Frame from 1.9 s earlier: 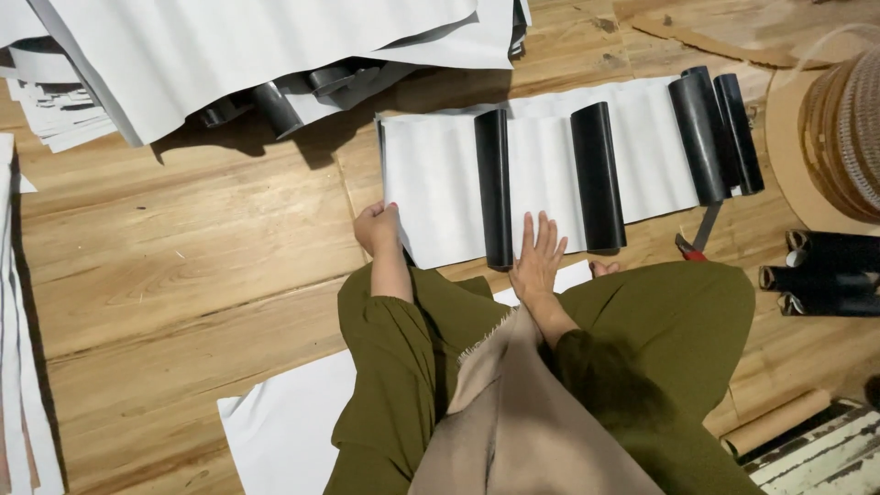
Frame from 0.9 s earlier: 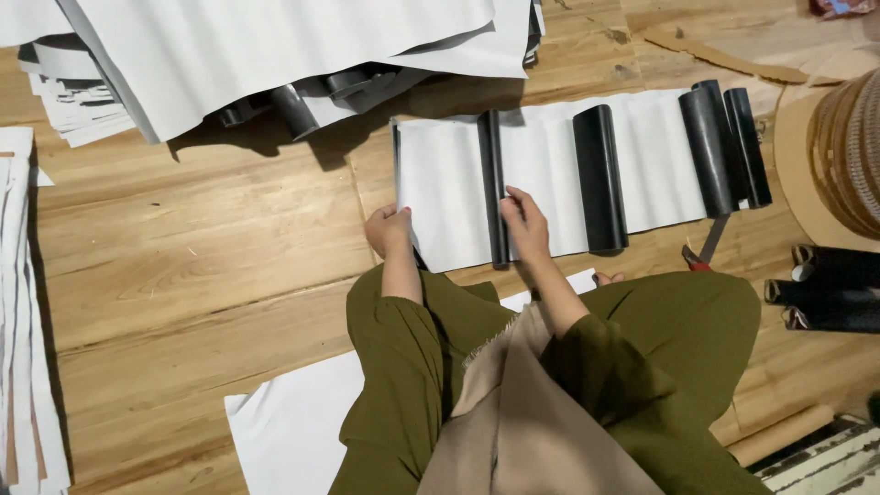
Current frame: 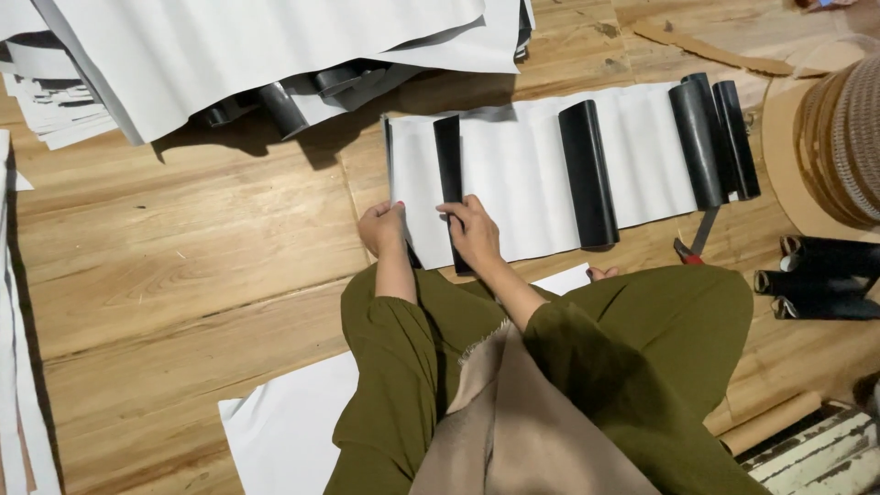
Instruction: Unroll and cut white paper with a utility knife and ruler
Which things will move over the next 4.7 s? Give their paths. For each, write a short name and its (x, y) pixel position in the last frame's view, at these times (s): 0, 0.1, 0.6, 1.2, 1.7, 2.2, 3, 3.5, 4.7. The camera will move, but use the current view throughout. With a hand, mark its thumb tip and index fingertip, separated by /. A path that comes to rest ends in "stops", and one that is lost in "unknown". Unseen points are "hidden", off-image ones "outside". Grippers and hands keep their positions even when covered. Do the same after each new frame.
right hand: (453, 220)/(439, 211) (429, 224)/(434, 216) (414, 243)/(422, 241) (423, 237)/(425, 235) (445, 223)/(457, 175) (403, 218)/(402, 191) (409, 227)/(410, 194) (440, 229)/(446, 192) (549, 200)/(583, 164)

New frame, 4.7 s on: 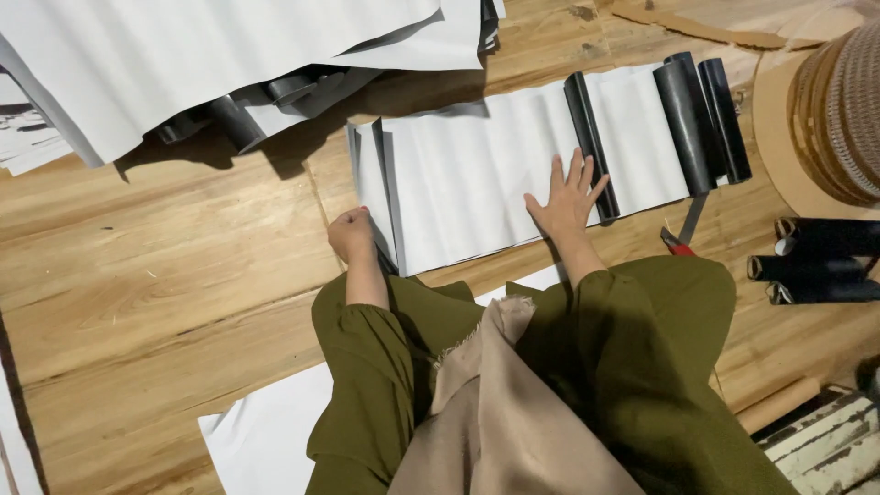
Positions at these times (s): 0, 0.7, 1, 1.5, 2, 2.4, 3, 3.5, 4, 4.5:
long white paper sheets with black backing and curled ends: (536, 164) (528, 162) (524, 161) (521, 164) (526, 161) (530, 162) (546, 162) (555, 157) (539, 162) (517, 165)
left hand: (366, 210)/(365, 212) (366, 210)/(365, 210) (367, 209)/(366, 208) (366, 208)/(366, 206) (364, 203)/(366, 208) (368, 210)/(366, 208) (363, 209)/(363, 209) (355, 210)/(358, 211) (332, 216)/(331, 216) (300, 216)/(296, 216)
right hand: (524, 197)/(557, 158) (390, 230)/(387, 219) (383, 231)/(380, 217) (378, 233)/(371, 218) (373, 230)/(367, 215) (379, 235)/(368, 217) (475, 192)/(480, 165) (586, 175)/(596, 154) (623, 175)/(640, 158) (598, 177)/(618, 163)

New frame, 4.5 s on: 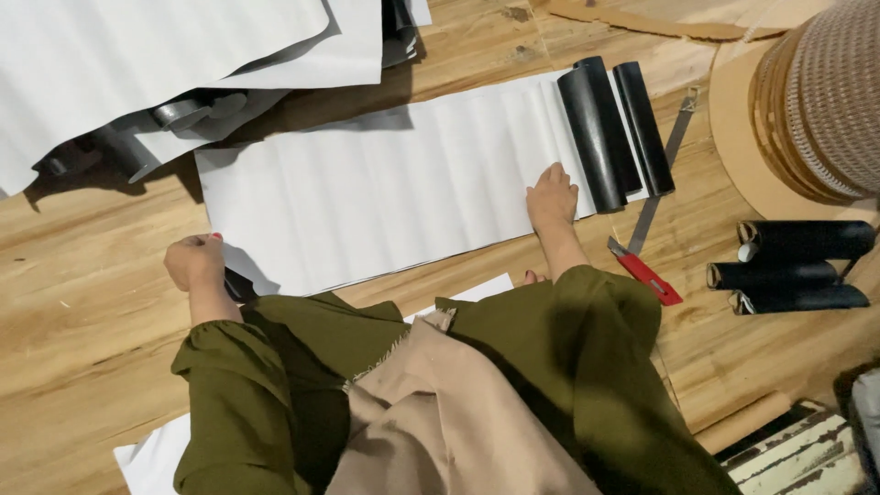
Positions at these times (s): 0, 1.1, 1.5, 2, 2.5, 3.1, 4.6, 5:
long white paper sheets with black backing and curled ends: (440, 179) (384, 198) (379, 197) (378, 194) (378, 200) (373, 203) (381, 194) (380, 190)
left hand: (216, 240)/(213, 240) (157, 276)/(164, 283) (155, 276)/(158, 279) (150, 282)/(155, 281) (153, 278)/(156, 287) (151, 289)/(159, 285) (152, 274)/(157, 280) (152, 275)/(155, 282)
right hand: (528, 188)/(551, 172) (512, 183)/(501, 154) (514, 176)/(498, 117) (448, 141)/(460, 106) (247, 259)/(216, 233) (376, 168)/(377, 134) (424, 91)/(441, 100) (421, 95)/(435, 93)

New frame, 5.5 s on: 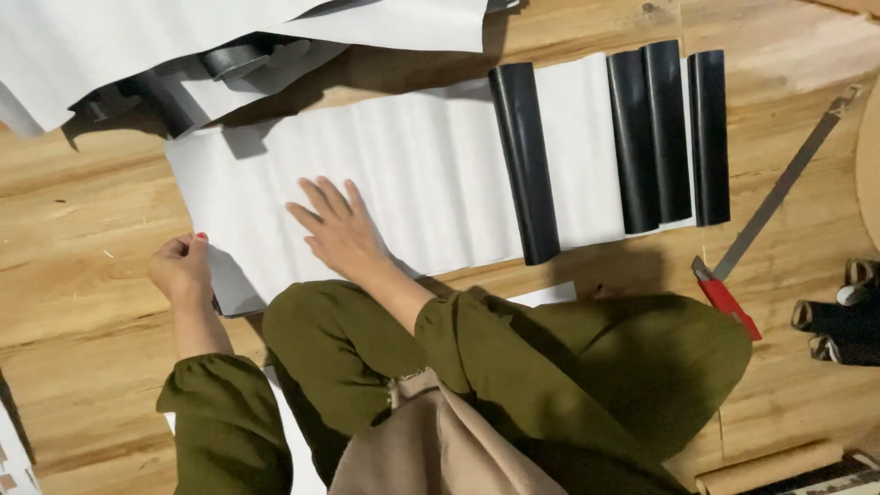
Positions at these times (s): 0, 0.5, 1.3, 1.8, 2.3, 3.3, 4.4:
long white paper sheets with black backing and curled ends: (447, 182) (443, 188) (390, 222) (395, 222) (400, 218) (409, 221) (424, 211)
left hand: (200, 238)/(203, 249) (196, 242)/(205, 251) (149, 288)/(152, 298) (148, 290)/(152, 293) (155, 276)/(77, 285) (481, 252)/(497, 195) (472, 245)/(517, 187)
right hand: (307, 238)/(289, 202) (527, 195)/(552, 161) (471, 249)/(523, 192) (478, 256)/(521, 178) (477, 256)/(522, 170) (563, 210)/(592, 131) (653, 188)/(631, 148)

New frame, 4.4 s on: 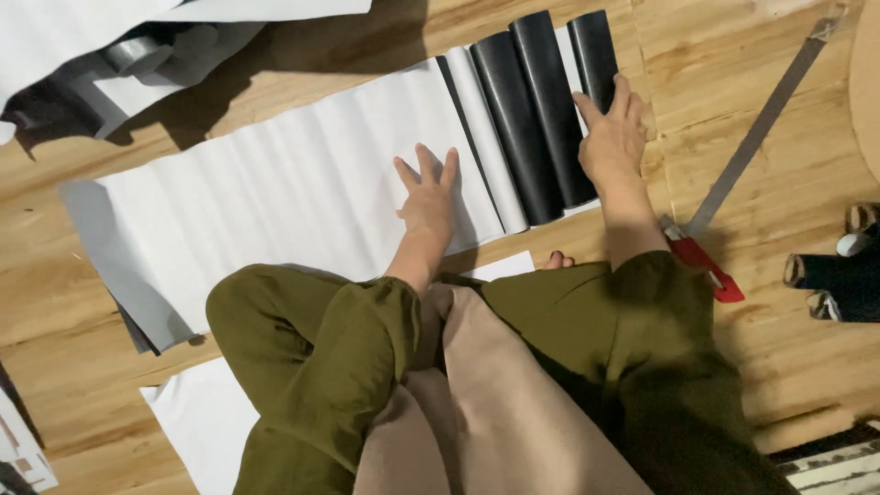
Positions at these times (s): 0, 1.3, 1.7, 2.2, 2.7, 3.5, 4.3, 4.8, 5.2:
long white paper sheets with black backing and curled ends: (357, 186) (452, 158) (453, 154) (463, 152) (455, 154) (447, 157) (448, 156) (441, 153) (450, 154)
right hand: (602, 140)/(574, 99) (745, 95)/(789, 31) (554, 149)/(539, 109) (569, 135)/(616, 72) (569, 132)/(560, 108) (640, 109)/(652, 64) (505, 147)/(487, 112) (663, 119)/(716, 65) (693, 92)/(749, 48)

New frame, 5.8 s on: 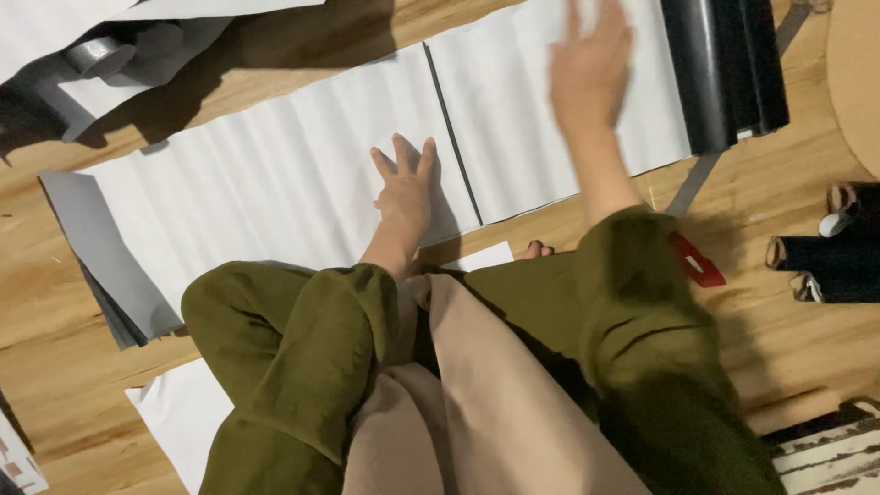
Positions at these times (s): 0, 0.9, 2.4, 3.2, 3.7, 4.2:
long white paper sheets with black backing and curled ends: (415, 146) (389, 181) (338, 194) (358, 184) (358, 179) (392, 173)
left hand: (386, 207)/(429, 141) (377, 228)/(380, 157) (105, 279)/(89, 290) (127, 275)/(117, 273) (111, 287)/(107, 293) (242, 190)/(195, 146)
right hand: (559, 44)/outside (471, 200)/(443, 134) (472, 164)/(442, 118) (470, 192)/(440, 127) (458, 199)/(431, 118) (464, 182)/(444, 116)

